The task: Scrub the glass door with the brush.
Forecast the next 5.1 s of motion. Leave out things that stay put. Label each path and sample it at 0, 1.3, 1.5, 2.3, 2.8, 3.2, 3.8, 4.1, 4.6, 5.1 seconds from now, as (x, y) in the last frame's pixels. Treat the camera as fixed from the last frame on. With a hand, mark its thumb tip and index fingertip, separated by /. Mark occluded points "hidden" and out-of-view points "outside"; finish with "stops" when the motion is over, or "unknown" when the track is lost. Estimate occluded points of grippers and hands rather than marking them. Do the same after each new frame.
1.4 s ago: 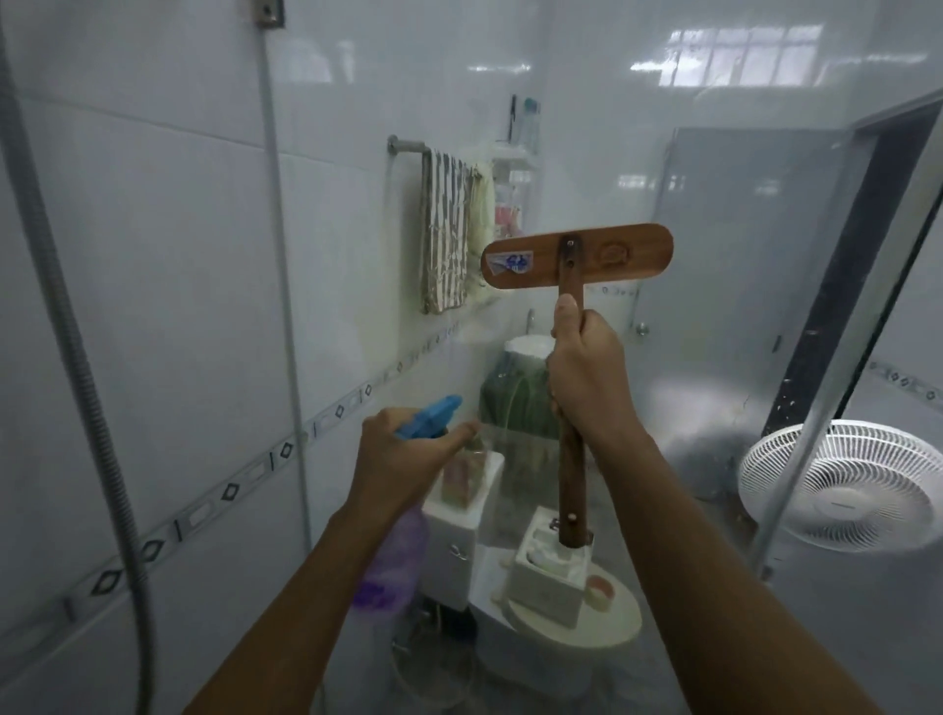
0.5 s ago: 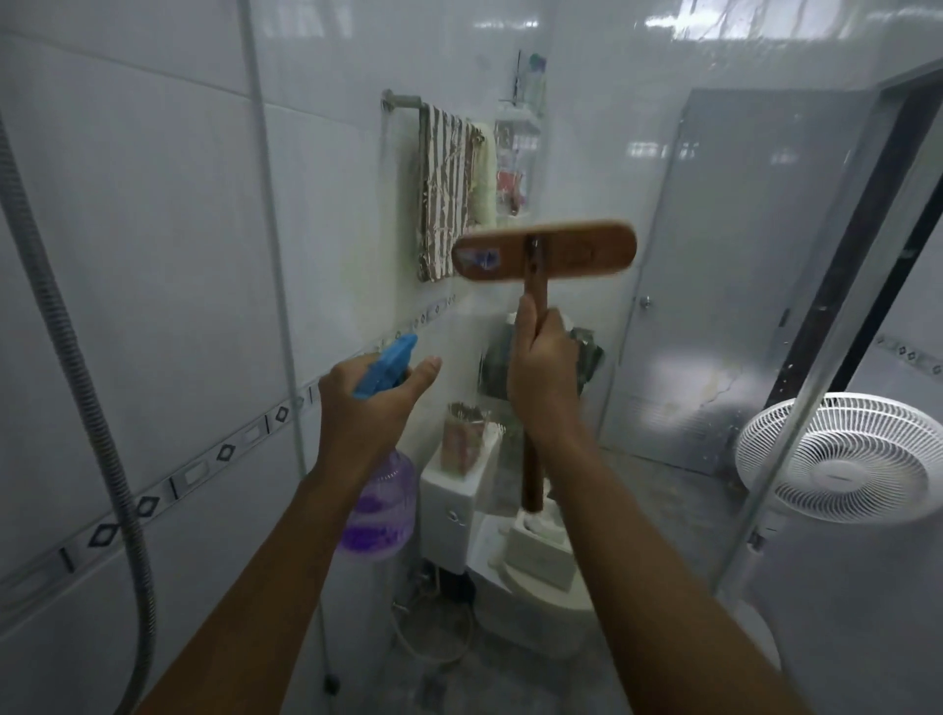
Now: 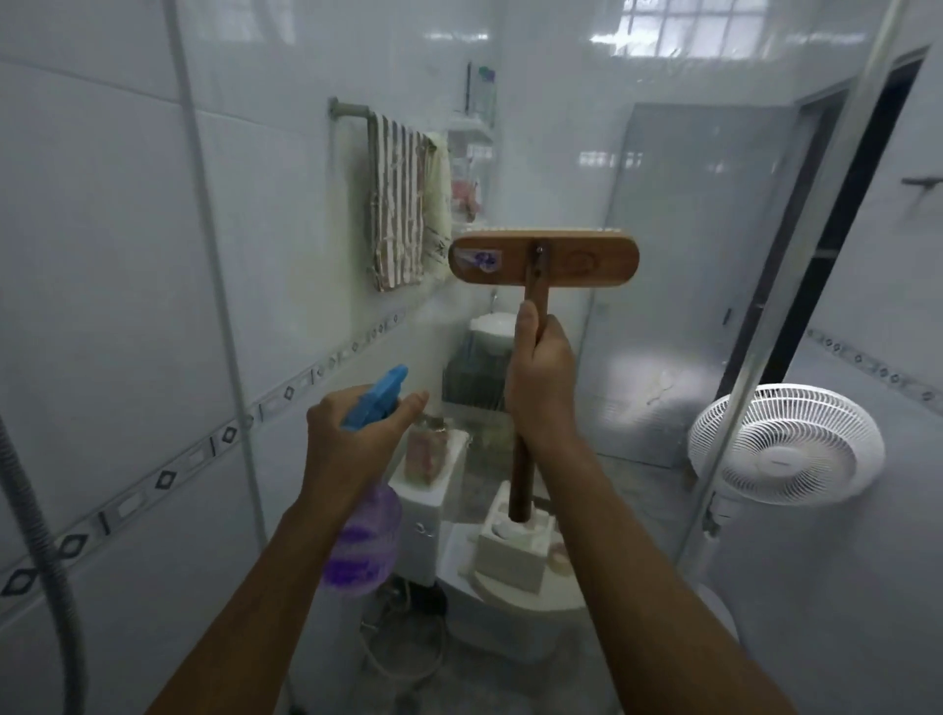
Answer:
wooden scrub brush: (538, 292) (653, 270) (658, 354) (578, 481) (579, 383) (580, 341) (576, 346) (593, 298) (523, 421) (497, 502)
purple spray bottle with blue nozzle: (364, 516) (470, 504) (485, 480) (456, 545) (442, 542) (412, 552) (423, 558) (435, 548) (405, 536) (373, 539)
left hand: (420, 392)/(402, 415) (557, 398)/(528, 412) (559, 370)/(530, 386) (507, 427)/(490, 442) (490, 424)/(473, 442) (465, 434)/(451, 452) (502, 465)/(481, 472) (500, 446)/(477, 460) (440, 414)/(422, 445) (412, 408)/(393, 448)
right hand: (526, 309)/(506, 332) (650, 274)/(626, 311) (653, 368)/(625, 392) (577, 496)/(560, 515) (570, 400)/(550, 421) (569, 356)/(546, 380) (571, 358)/(548, 384) (587, 310)/(564, 340) (514, 433)/(498, 458) (490, 515)/(477, 537)

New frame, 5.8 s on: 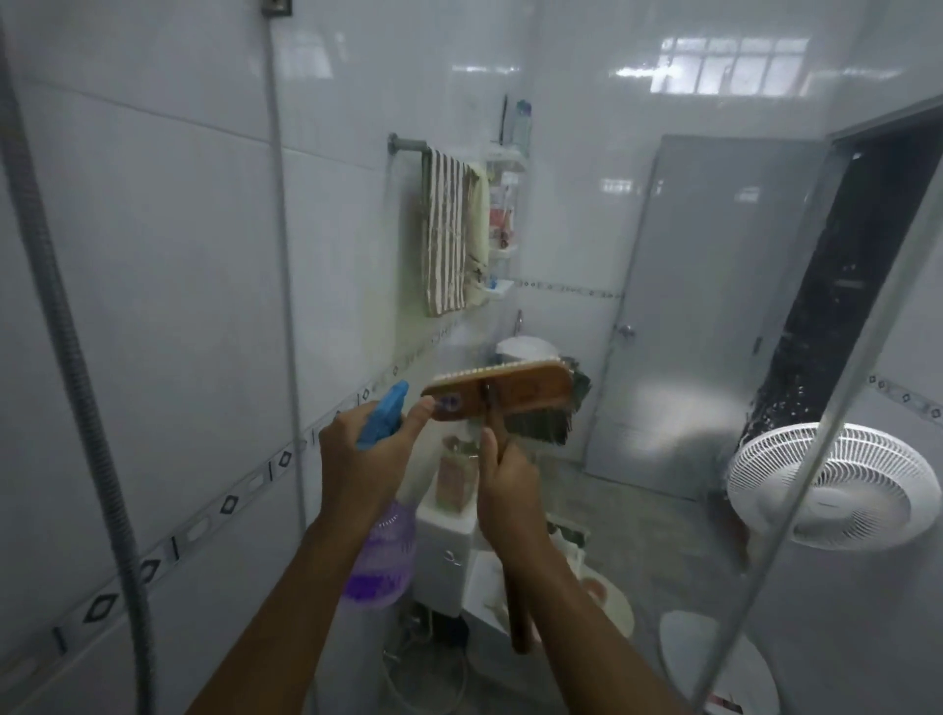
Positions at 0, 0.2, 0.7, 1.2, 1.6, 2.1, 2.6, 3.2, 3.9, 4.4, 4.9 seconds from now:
wooden scrub brush: (495, 422) (519, 204) (496, 157) (468, 132) (433, 116) (383, 393) (413, 320) (449, 259) (464, 66) (445, 65) (417, 357)
purple spray bottle with blue nozzle: (380, 531) (344, 499) (303, 443) (288, 437) (284, 401) (258, 424) (262, 432) (280, 436) (304, 371) (270, 338) (289, 390)
left hand: (426, 401)/(405, 431) (403, 377)/(377, 404) (377, 316)/(345, 346) (364, 301)/(334, 332) (350, 277)/(318, 305) (306, 289)/(272, 325) (302, 290)/(284, 322) (325, 291)/(309, 325) (361, 224)/(341, 256) (326, 182)/(311, 224) (341, 238)/(324, 278)
right hand: (485, 430)/(472, 451) (513, 208)/(495, 248) (491, 152)/(476, 206) (460, 126)/(449, 181) (427, 107)/(420, 161) (376, 401)/(374, 432) (397, 328)/(390, 360) (436, 268)/(426, 303) (455, 56)/(452, 123) (436, 49)/(436, 120) (409, 365)/(402, 392)

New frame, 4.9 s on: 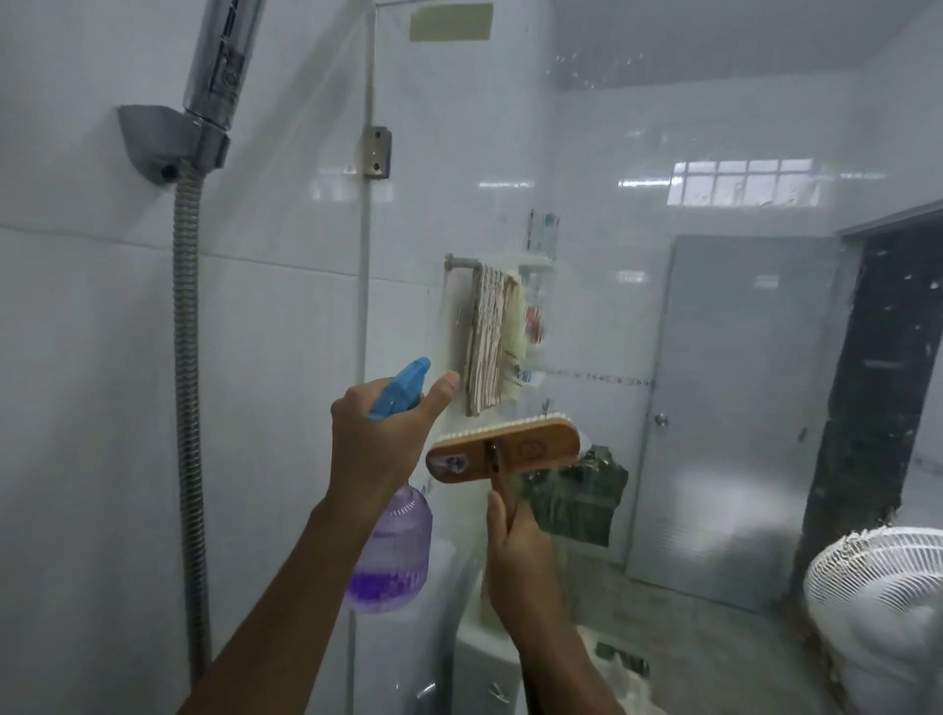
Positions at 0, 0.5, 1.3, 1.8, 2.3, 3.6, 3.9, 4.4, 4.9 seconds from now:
wooden scrub brush: (501, 479) (590, 370) (562, 534) (568, 486) (615, 364) (852, 226) (818, 314) (813, 389) (787, 450)
purple spray bottle with blue nozzle: (389, 525) (431, 594) (453, 658) (445, 639) (481, 560) (670, 507) (714, 558) (744, 643) (724, 612)
left hand: (444, 371)/(421, 406) (515, 450)/(482, 482) (502, 525)/(481, 558) (493, 501)/(474, 520) (539, 423)/(516, 445) (759, 359)/(711, 362) (775, 393)/(704, 394) (773, 453)/(726, 480) (765, 432)/(707, 440)
right hand: (497, 490)/(484, 515) (588, 378)/(573, 413) (552, 555)/(532, 574) (558, 500)/(537, 518) (609, 367)/(580, 401) (848, 222)/(814, 287) (821, 320)/(777, 355) (812, 399)/(778, 437) (793, 467)/(756, 496)

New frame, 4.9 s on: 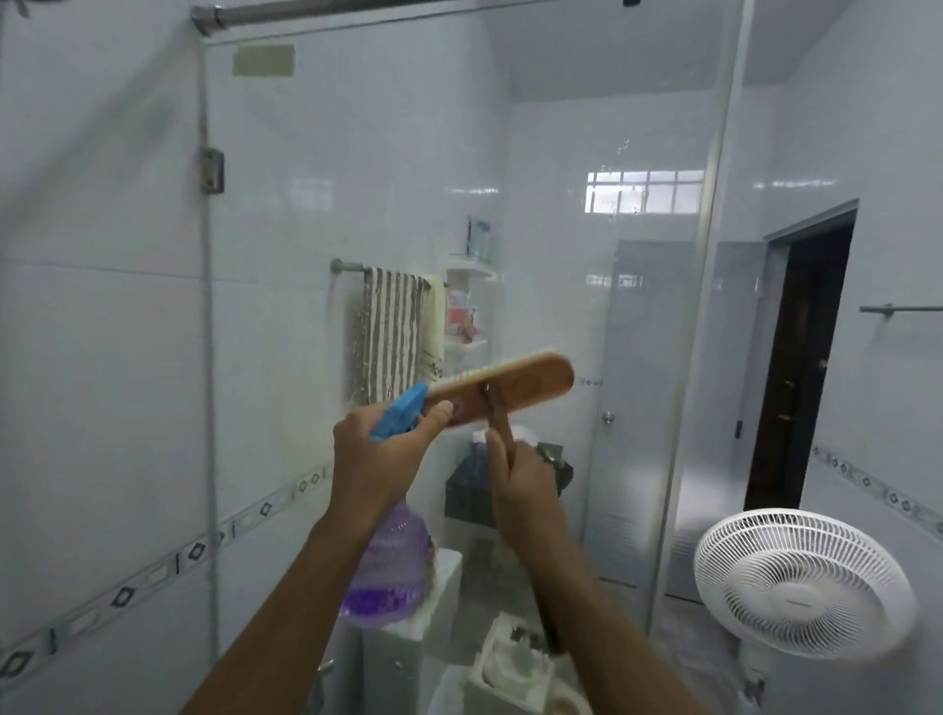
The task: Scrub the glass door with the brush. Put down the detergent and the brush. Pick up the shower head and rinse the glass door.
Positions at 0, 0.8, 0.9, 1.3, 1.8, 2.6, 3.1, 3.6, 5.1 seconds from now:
wooden scrub brush: (498, 420) (480, 355) (478, 443) (489, 414) (454, 686) outside outside outside hidden
purple spray bottle with blue nozzle: (389, 543) (309, 619) (306, 627) (345, 639) outside outside outside outside hidden
left hand: (440, 401)/(420, 411) (393, 478)/(370, 501) (384, 486)/(361, 512) (397, 500)/(383, 523) (381, 665)/(377, 700) outside outside outside outside
right hand: (491, 433)/(479, 459) (475, 356)/(464, 398) (467, 453)/(455, 483) (480, 421)/(467, 459) (449, 698)/outside outside outside outside (0, 616)/(11, 591)

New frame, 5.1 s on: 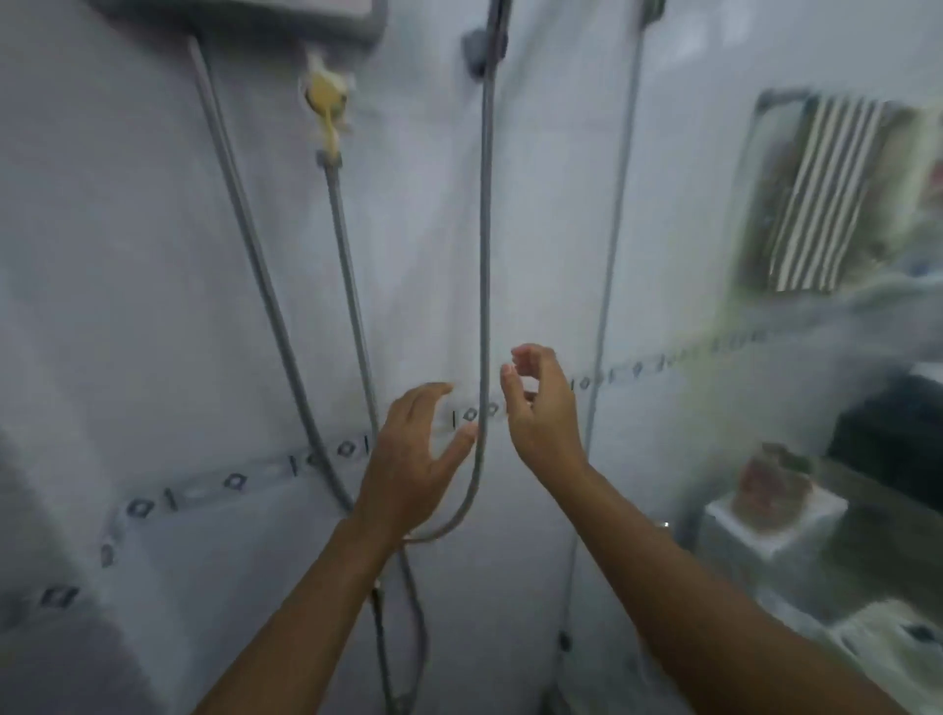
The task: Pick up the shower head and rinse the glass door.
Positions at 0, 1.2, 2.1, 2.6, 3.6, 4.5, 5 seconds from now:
chrome shower head: (498, 15) outside (461, 459) (435, 461) (923, 27) hidden hidden
metal shower hose: (485, 383) (482, 271) (476, 601) (458, 572) (629, 352) (824, 279) outside
left hand: (468, 423)/(452, 391) (510, 135)/(511, 160) (403, 606)/(408, 634) (379, 574)/(416, 611) (666, 281)/(663, 329) (923, 84)/outside outside
right hand: (508, 366)/(511, 355) outside (471, 492)/(451, 509) (449, 491)/(436, 517) (884, 114)/(828, 173) unknown

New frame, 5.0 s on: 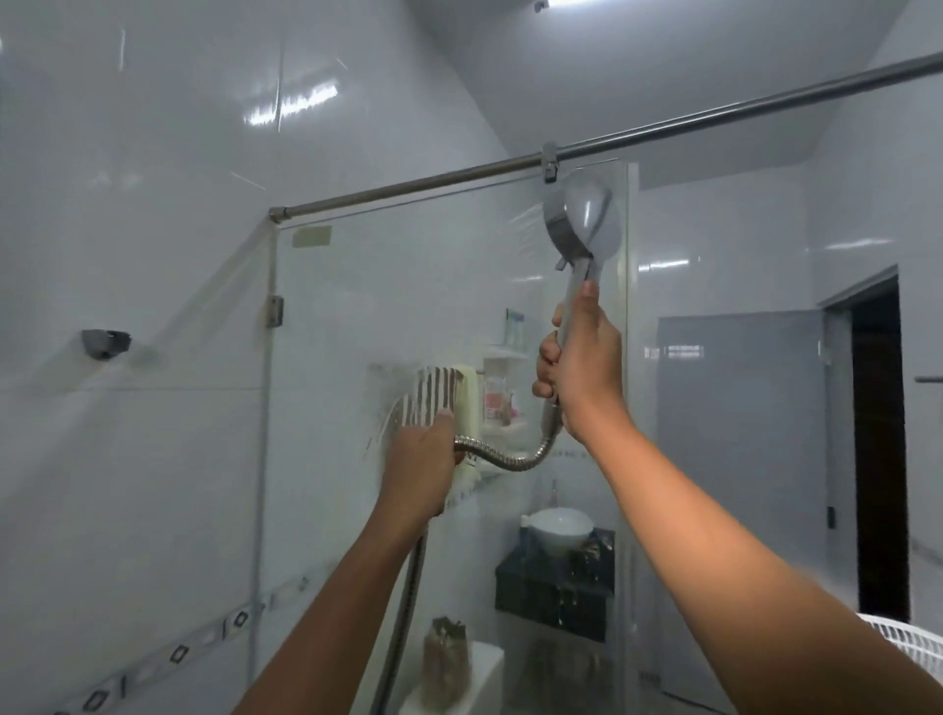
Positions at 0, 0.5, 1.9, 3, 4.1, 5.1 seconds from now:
chrome shower head: (582, 248) (633, 362) (597, 635) (530, 380) (559, 272) (554, 678)
metal shower hose: (421, 523) (483, 651) outside (359, 652) (393, 556) outside
left hand: (446, 410)/(456, 448) (500, 520)/(516, 571) outside (378, 544)/(392, 576) (423, 438)/(432, 476) outside
right hand: (596, 280)/(563, 320) (644, 389)/(614, 432) (603, 648)/outside (527, 416)/(503, 454) (558, 301)/(538, 344) outside

